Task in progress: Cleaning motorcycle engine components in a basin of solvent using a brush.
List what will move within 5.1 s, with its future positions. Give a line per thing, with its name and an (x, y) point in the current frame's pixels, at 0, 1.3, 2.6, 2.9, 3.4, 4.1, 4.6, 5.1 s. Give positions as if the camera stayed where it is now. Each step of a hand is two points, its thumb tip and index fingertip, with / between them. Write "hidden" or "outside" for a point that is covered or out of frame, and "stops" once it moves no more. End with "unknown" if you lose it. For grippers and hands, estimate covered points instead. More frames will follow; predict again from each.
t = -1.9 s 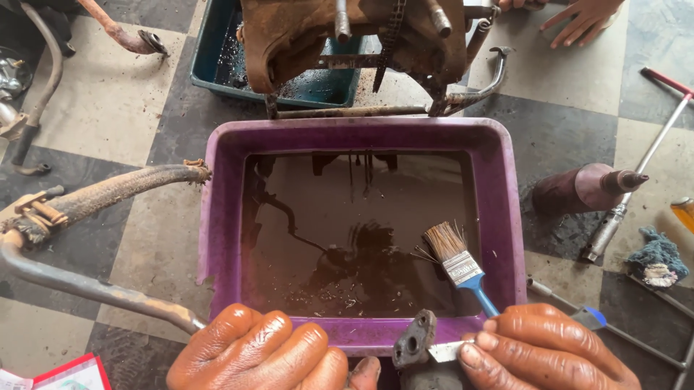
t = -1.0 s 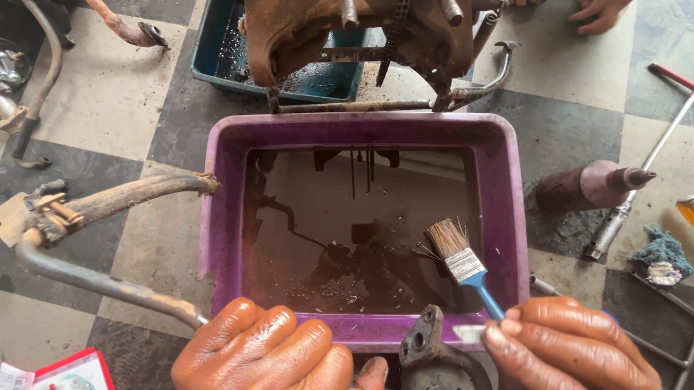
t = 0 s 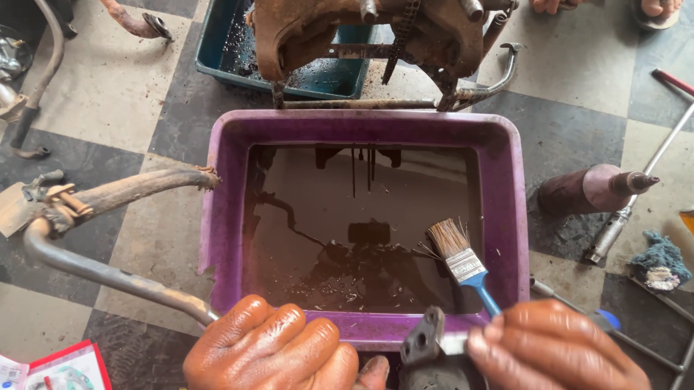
bent metal pipe with flange and rubber hose: (82, 268) (99, 256) hidden (132, 258) (134, 243) (122, 245) (117, 249) (112, 245)
flat metal scraper blade with blue end: (529, 333) (514, 328) hidden (532, 326) (543, 332) (535, 330) (532, 319) (507, 328)
left hand: (351, 365)/(304, 385) (362, 354)/(309, 362) unknown
right hand: (483, 368)/(480, 333) (467, 324)/(472, 313) (512, 320)/(518, 303) (494, 337)/(491, 304) (486, 340)/(470, 316) (488, 323)/(484, 313) (486, 307)/(490, 301) (478, 313)/(472, 301)

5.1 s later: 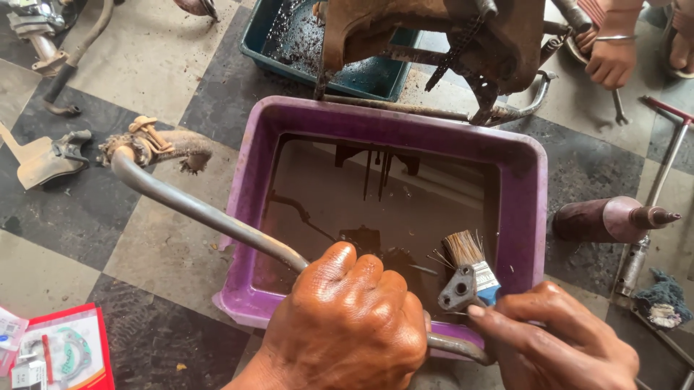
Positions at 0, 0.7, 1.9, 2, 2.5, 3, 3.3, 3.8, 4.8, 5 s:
bent metal pipe with flange and rubber hose: (171, 197) (112, 233) (209, 315) (236, 312) (216, 189) (295, 76) (511, 160) (549, 251) (536, 246) (514, 252)
flat metal scraper blade with blue end: (520, 328) hidden (507, 312) (508, 314) hidden hidden hidden (509, 335) (507, 330) (498, 320)
left hand: (398, 328)/(368, 334) (373, 341)/(354, 350) (365, 320)/(346, 289) (390, 319)/(361, 274) (357, 323)/(316, 290) (332, 271)/(377, 233) (380, 303)/(401, 237) (417, 327)/(422, 253) (425, 306)/(423, 264) (434, 305)/(427, 279)
right hand: (492, 314)/(490, 300) (549, 318)/(566, 285) (424, 336)/(431, 317) (423, 339)/(427, 326) (463, 335)/(475, 316) (460, 314)/(452, 326) (513, 325)/(484, 305) (427, 340)/(428, 330) (446, 339)/(441, 331) (457, 372)/(434, 352)

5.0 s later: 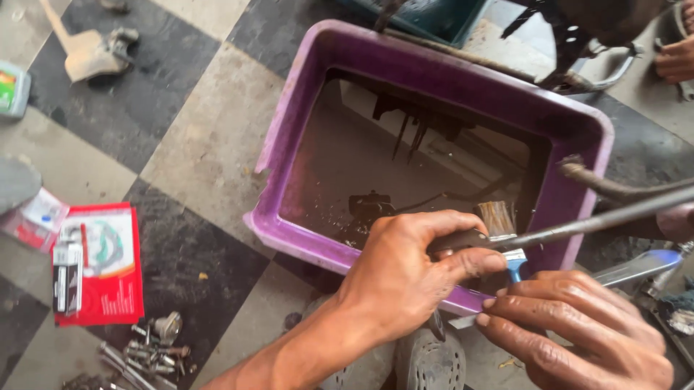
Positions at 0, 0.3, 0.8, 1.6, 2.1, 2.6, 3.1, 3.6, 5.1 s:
bent metal pipe with flange and rubber hose: (618, 217) (596, 220) (608, 170) (407, 133) (418, 126) (421, 121) (424, 125) (438, 123) (452, 126)
blue-handled paintbrush: (509, 250) (509, 250) (509, 250) (509, 250) (517, 237) (486, 241) (475, 207) (480, 221) (550, 228)
flat metal scraper blade with blue end: (569, 288) (552, 279) hidden hidden hidden hidden hidden hidden hidden
left hand: (501, 259)/(490, 233) (503, 258)/(491, 237) (450, 218)/(457, 223) (371, 190)/(383, 212) (394, 187)/(400, 203) (398, 181)/(409, 198) (396, 198)/(408, 200) (397, 193)/(417, 186) (411, 206)/(433, 200)
right hand: (503, 331)/(487, 307) (469, 334)/(457, 315) (563, 340)/(571, 329) (510, 326)/(499, 286) (506, 233)/(515, 218) (470, 226)/(496, 206) (437, 209)/(440, 184) (446, 221)/(449, 207) (527, 215)/(539, 196)

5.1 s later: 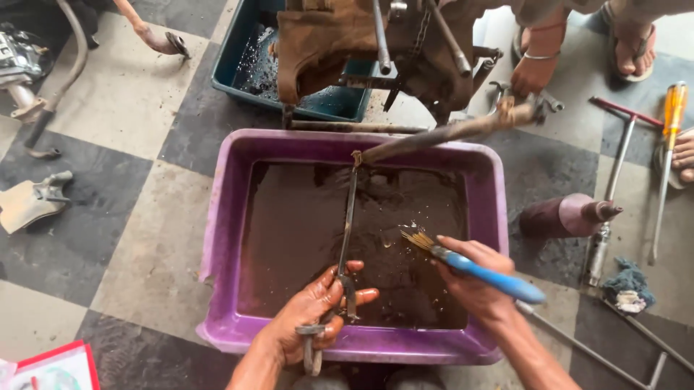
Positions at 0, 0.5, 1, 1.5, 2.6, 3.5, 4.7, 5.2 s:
bent metal pipe with flange and rubber hose: (351, 200) (380, 190) (386, 187) (378, 186) (331, 203) (328, 201) (338, 195) (337, 198)
blue-handled paintbrush: (461, 263) (449, 294) (433, 286) (446, 310) (350, 255) (372, 248) (454, 263) (391, 282)
left hand: (333, 279)/(355, 266) (354, 270)/(366, 266) (346, 256)/(370, 267) (343, 257)/(364, 269) (323, 268)/(332, 264) (309, 260)/(323, 271) (320, 253)/(344, 256) (303, 267)/(337, 262)
right hand: (437, 259)/(441, 240) (418, 286)/(420, 261) (400, 293)/(389, 271) (403, 302)/(390, 287) (344, 252)/(320, 235) (345, 235)/(331, 221) (414, 260)/(421, 235) (359, 282)/(358, 267)

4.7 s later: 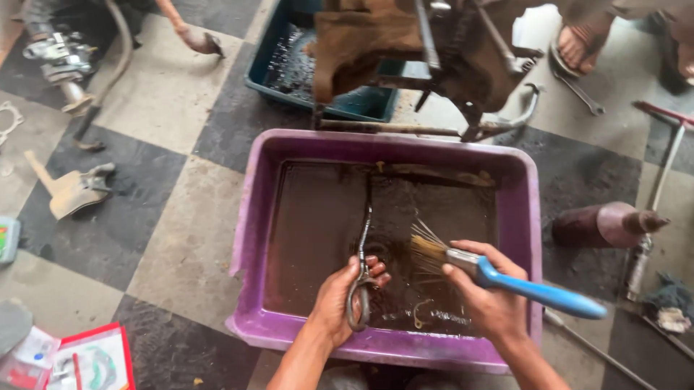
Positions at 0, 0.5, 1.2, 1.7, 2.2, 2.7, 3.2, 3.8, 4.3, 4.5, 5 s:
bent metal pipe with flange and rubber hose: (370, 200) (369, 203) (383, 198) (410, 214) (408, 216) (410, 214) (403, 209) (413, 221) (419, 227) (406, 214) (419, 177)
blue-handled paintbrush: (488, 273) (423, 287) (436, 325) (418, 344) (436, 330) (420, 340) (431, 344) (403, 382) (467, 310) (453, 310) (455, 305)
left hand: (351, 256)/(374, 260) (334, 269)/(367, 267) (326, 268)/(378, 273) (334, 268)/(387, 278) (332, 264)/(388, 279) (337, 264)/(388, 281) (344, 264)/(391, 275) (347, 269)/(394, 284) (346, 271)/(394, 288) (369, 282)/(382, 290) (422, 311)/(376, 235)
right hand: (447, 269)/(454, 244) (390, 288)/(388, 273) (396, 323)/(396, 299) (386, 330)/(390, 303) (394, 337)/(388, 311) (404, 344)/(384, 320) (410, 339)/(398, 318) (394, 373)/(387, 343) (460, 301)/(454, 273) (451, 304)/(448, 277) (451, 305)/(445, 273)

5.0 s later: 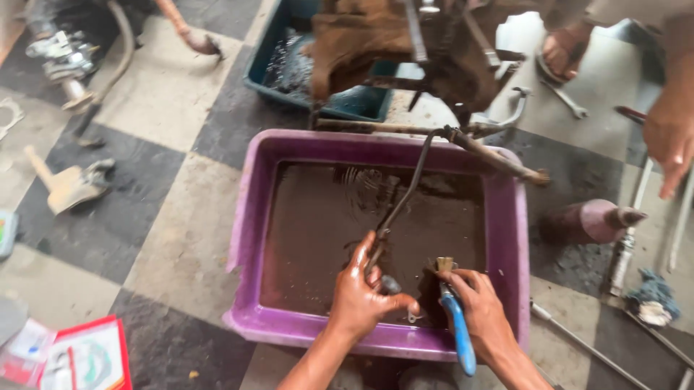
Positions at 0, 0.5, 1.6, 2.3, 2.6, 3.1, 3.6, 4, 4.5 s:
bent metal pipe with flange and rubber hose: (418, 177) (415, 186) (419, 194) (422, 210) (424, 206) (426, 203) (392, 200) (331, 216) (335, 211)
blue-handled paintbrush: (451, 305) (455, 309) (509, 279) (431, 263) (467, 259) (476, 263) (456, 283) (486, 272) (441, 228)
left hand: (418, 309)/(374, 234) (384, 308)/(373, 252) (380, 309)/(388, 277) (350, 275)/(373, 293) (367, 279)/(378, 295) (396, 290)/(367, 267) (350, 300)/(343, 270) (309, 289)/(289, 283) (340, 299)/(289, 267)
right hand: (447, 305)/(442, 273) (450, 306)/(444, 275) (463, 285)/(464, 257) (410, 268)/(406, 246) (440, 268)/(440, 247) (455, 260)/(466, 235) (439, 283)/(441, 259) (458, 264)/(465, 244) (409, 227)/(410, 202)

